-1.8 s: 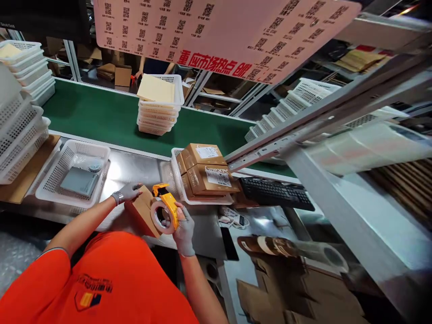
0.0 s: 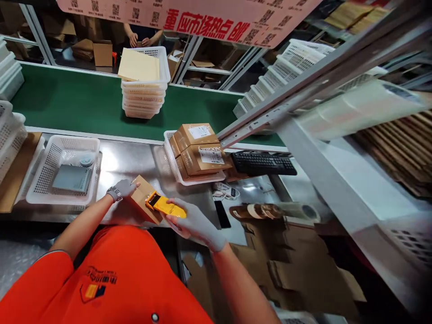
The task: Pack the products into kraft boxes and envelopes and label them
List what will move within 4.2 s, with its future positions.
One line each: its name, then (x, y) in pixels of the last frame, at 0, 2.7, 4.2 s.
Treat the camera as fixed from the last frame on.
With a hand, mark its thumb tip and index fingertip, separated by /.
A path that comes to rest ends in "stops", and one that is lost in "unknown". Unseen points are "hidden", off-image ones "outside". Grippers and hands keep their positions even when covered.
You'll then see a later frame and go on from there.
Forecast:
small kraft box: (145, 199) (136, 187) (129, 187)
flat grey-blue product box: (72, 178) (80, 181) (138, 189)
left hand: (139, 184)/(133, 192) (66, 186)/(56, 177) (83, 170)/(84, 170)
right hand: (176, 225)/(173, 211) (154, 177)/(162, 165) (134, 184)/(133, 181)

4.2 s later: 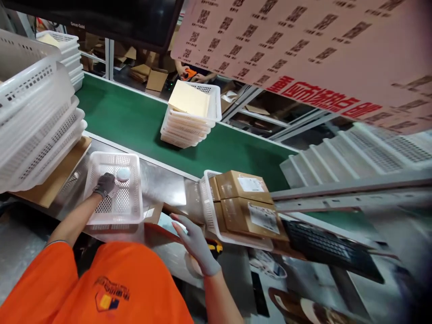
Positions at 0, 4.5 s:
small kraft box: (165, 222) (198, 238)
flat grey-blue product box: (169, 224) (195, 239)
small round grey-blue product: (123, 175) (168, 218)
left hand: (116, 181)/(116, 181) (165, 215)/(165, 213)
right hand: (174, 222)/(170, 216) (174, 232)/(171, 236)

